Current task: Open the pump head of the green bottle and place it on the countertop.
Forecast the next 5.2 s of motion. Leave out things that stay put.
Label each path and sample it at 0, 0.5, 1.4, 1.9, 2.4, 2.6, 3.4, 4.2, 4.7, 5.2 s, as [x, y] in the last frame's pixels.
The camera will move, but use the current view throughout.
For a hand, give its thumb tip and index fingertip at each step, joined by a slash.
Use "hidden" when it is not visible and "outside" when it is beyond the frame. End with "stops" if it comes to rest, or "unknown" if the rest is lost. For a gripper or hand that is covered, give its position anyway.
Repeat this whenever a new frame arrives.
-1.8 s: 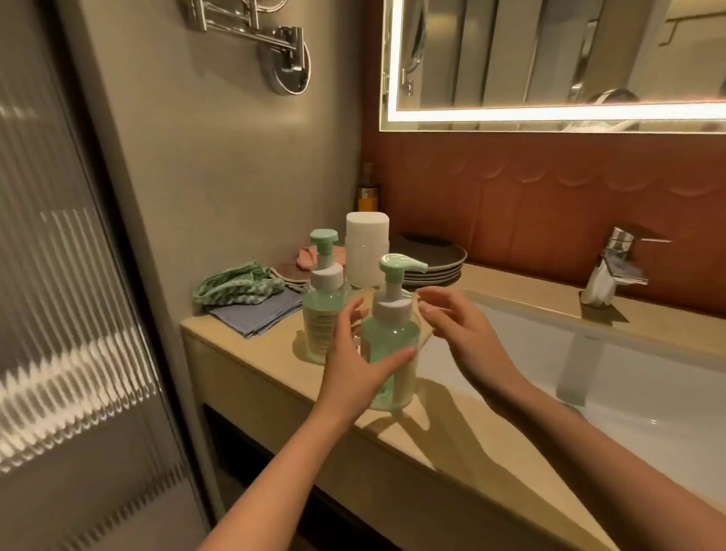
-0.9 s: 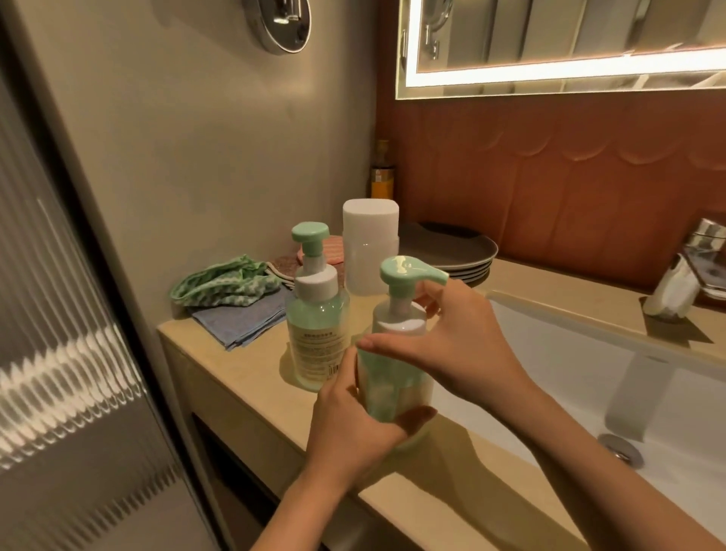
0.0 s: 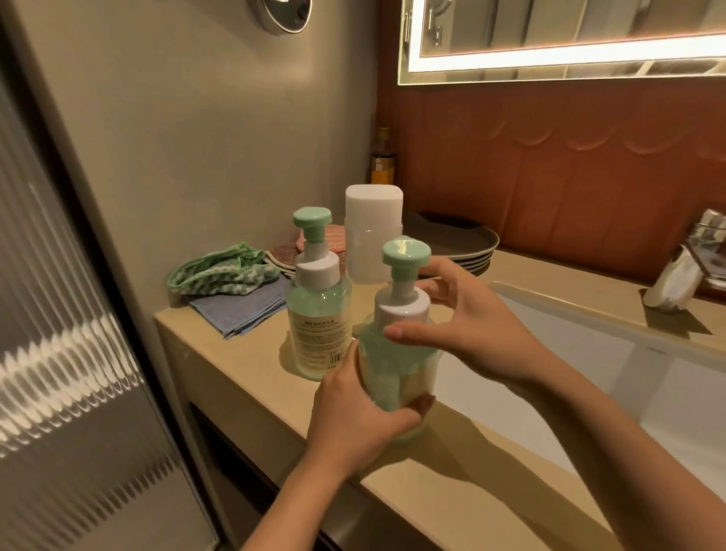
green and white pump head: [404, 285] [407, 287] [405, 287] [405, 286] [406, 288] [405, 286] [406, 283] [477, 224] [534, 222] [538, 235]
left hand: [429, 408]/[388, 349] [431, 409]/[391, 344] [430, 403]/[392, 347] [432, 400]/[387, 341] [436, 402]/[386, 339] [437, 399]/[390, 337] [434, 402]/[384, 337] [429, 401]/[379, 338] [432, 401]/[379, 333] [435, 401]/[376, 332]
right hand: [374, 334]/[390, 263] [375, 330]/[400, 258] [398, 321]/[393, 233] [389, 330]/[398, 223] [383, 335]/[401, 216] [371, 334]/[405, 214] [386, 324]/[411, 206] [454, 229]/[491, 165] [533, 206]/[563, 190] [552, 210]/[540, 221]

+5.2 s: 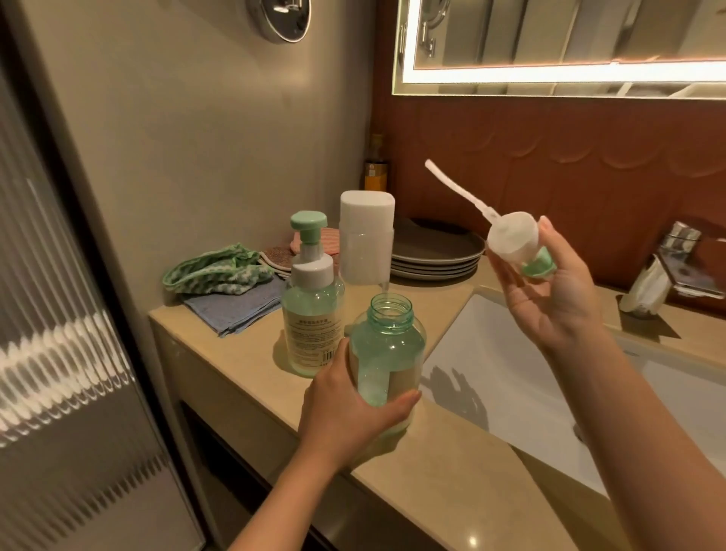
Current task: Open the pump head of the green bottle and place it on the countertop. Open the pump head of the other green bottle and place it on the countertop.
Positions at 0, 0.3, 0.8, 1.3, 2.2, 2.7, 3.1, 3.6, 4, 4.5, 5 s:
green translucent bottle: [386, 368] [386, 364] [386, 364] [387, 360] [381, 362] [369, 359] [339, 347] [344, 342] stops
green and white pump head: [518, 242] [491, 276] [423, 299] [403, 287] [410, 291] stops
green translucent bottle: [313, 326] [313, 326] [313, 326] [313, 326] [313, 326] [318, 321] [256, 331] [369, 391] [415, 394] [420, 392] [422, 390]
green and white pump head: [311, 250] [311, 250] [311, 250] [311, 250] [311, 250] [315, 249] [251, 238] [376, 289] [426, 308] [435, 307] [433, 308]
left hand: [421, 396]/[367, 331] [419, 397]/[373, 333] [417, 397]/[374, 333] [419, 394]/[372, 327] [379, 349]/[330, 313] [348, 326]/[293, 270] [295, 325]/[231, 266] [420, 413]/[352, 316] [464, 415]/[400, 325] [479, 435]/[395, 331] [470, 434]/[403, 362]
right hand: [531, 220]/[521, 229] [503, 258]/[492, 274] [406, 302]/[444, 282] [399, 288]/[404, 275] [411, 289]/[406, 275] [354, 341]/[385, 286] [320, 332]/[373, 282] [421, 321]/[423, 288] [419, 329]/[401, 294] [386, 352]/[407, 281] [418, 356]/[395, 292]

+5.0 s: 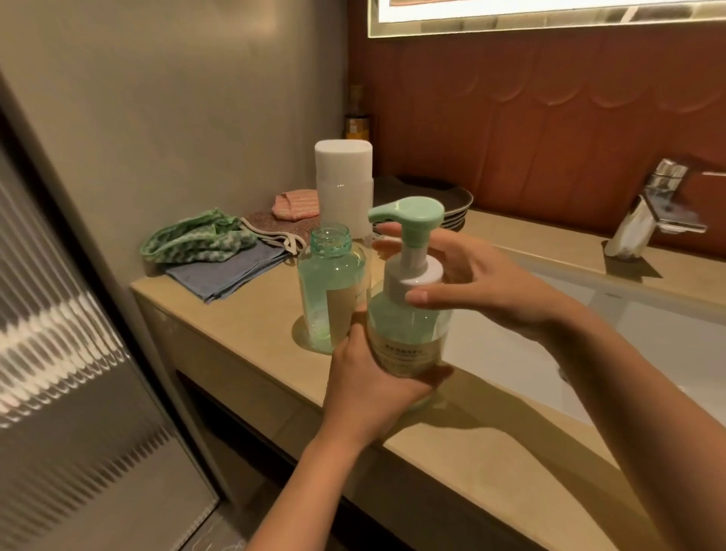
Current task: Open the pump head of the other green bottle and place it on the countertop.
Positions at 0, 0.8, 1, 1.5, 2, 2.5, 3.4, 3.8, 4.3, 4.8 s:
green translucent bottle: [408, 339] [407, 338] [406, 338] [403, 336] [401, 336] [401, 336] [402, 331] [401, 330] [398, 328] [390, 318]
green and white pump head: [413, 251] [415, 250] [415, 249] [411, 247] [406, 245] [406, 246] [536, 180] [527, 205] [419, 253] [388, 256]
left hand: [455, 374]/[389, 313] [458, 371]/[388, 289] [459, 369]/[385, 292] [451, 368]/[387, 297] [450, 368]/[383, 299] [454, 365]/[373, 290] [454, 370]/[384, 288] [455, 370]/[383, 290] [450, 370]/[379, 290] [447, 362]/[364, 286]
right hand: [400, 301]/[374, 239] [370, 291]/[383, 231] [400, 296]/[381, 231] [405, 296]/[389, 234] [394, 300]/[400, 211] [370, 287]/[410, 149] [537, 159]/[551, 153] [526, 195]/[535, 192] [398, 267]/[433, 249] [366, 269]/[384, 231]

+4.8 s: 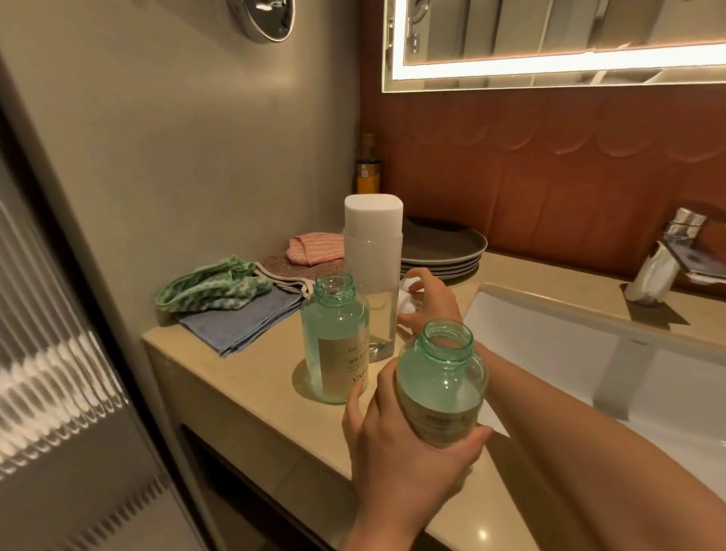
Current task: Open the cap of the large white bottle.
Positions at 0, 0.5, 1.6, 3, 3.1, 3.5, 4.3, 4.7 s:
green translucent bottle: [440, 393] [422, 382] [409, 372] [409, 386] stops
large white frosted bottle: [373, 283] [373, 283] [483, 277] [562, 431] [564, 430] [542, 413] stops
large white cap: [373, 214] [373, 214] [502, 178] [585, 314] [594, 314] [624, 323] [606, 319] [561, 303]
left hand: [500, 438]/[407, 353] [488, 416]/[371, 341] [472, 408]/[336, 337] [647, 468]/[546, 356] [649, 469]/[539, 358] [629, 485]/[542, 380] [623, 471]/[522, 363] [605, 474]/[531, 379]
right hand: [386, 318]/[403, 277] [405, 194]/[409, 194] [449, 166]/[483, 152] [532, 314]/[542, 289] [557, 314]/[535, 284] [577, 340]/[505, 269] [486, 316]/[583, 299] [574, 270]/[490, 223]

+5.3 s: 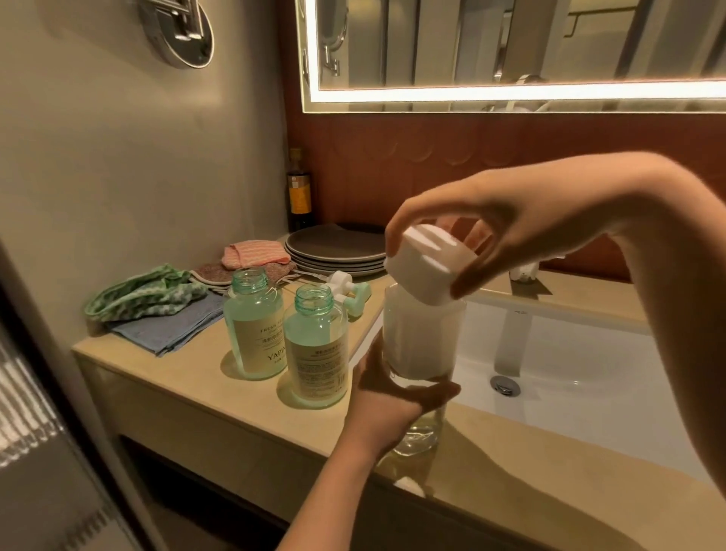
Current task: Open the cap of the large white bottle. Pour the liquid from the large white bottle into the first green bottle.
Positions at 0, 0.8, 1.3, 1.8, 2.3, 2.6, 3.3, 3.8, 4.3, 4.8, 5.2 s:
green translucent bottle: [316, 349] [316, 349] [316, 349] [317, 346] [325, 346] [332, 342] [340, 349] [357, 356] stops
large white frosted bottle: [420, 359] [419, 354] [419, 354] [412, 351] [424, 268] [412, 246] [400, 261] [398, 273] [400, 271] [405, 268] [409, 267]
large white cap: [431, 264] [480, 453] stops
left hand: [457, 391]/[408, 327] [456, 391]/[406, 325] [455, 385]/[397, 316] [349, 351]/[274, 314] [365, 358]/[297, 316] [381, 366]/[302, 311] [379, 369]/[304, 302] [397, 390]/[346, 326] [395, 389]/[345, 331] [395, 390]/[349, 332] [395, 389]/[351, 333]
right hand: [443, 305]/[373, 254] [454, 466]/[461, 403] [419, 423]/[431, 298] [368, 375]/[419, 288] [392, 292]/[427, 211] [388, 271]/[416, 195] [387, 301]/[390, 223] [396, 311]/[379, 238] [403, 303]/[375, 241] stops

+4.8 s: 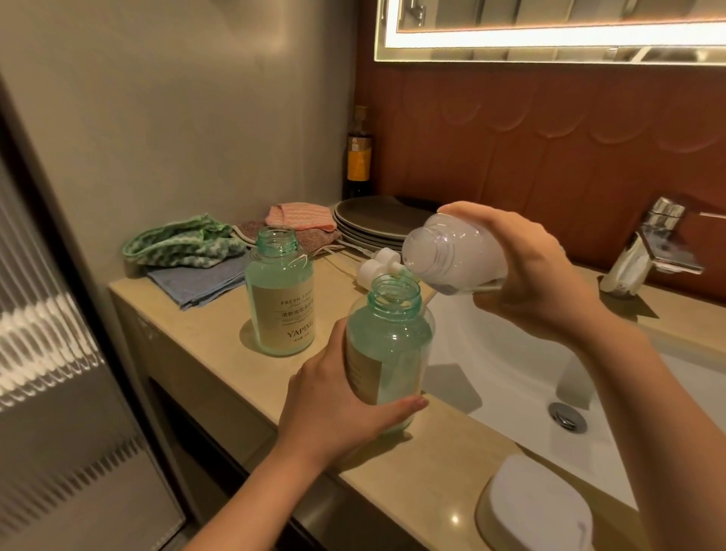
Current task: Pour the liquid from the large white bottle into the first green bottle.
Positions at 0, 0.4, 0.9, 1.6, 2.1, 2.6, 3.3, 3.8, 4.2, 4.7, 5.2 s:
left hand: [431, 411]/[384, 323] [432, 410]/[386, 326] [431, 410]/[387, 324] [435, 413]/[382, 322] [371, 359]/[377, 314] stops
right hand: [462, 299]/[441, 210] [461, 297]/[436, 213] [462, 288]/[437, 209] [464, 288]/[436, 211] stops

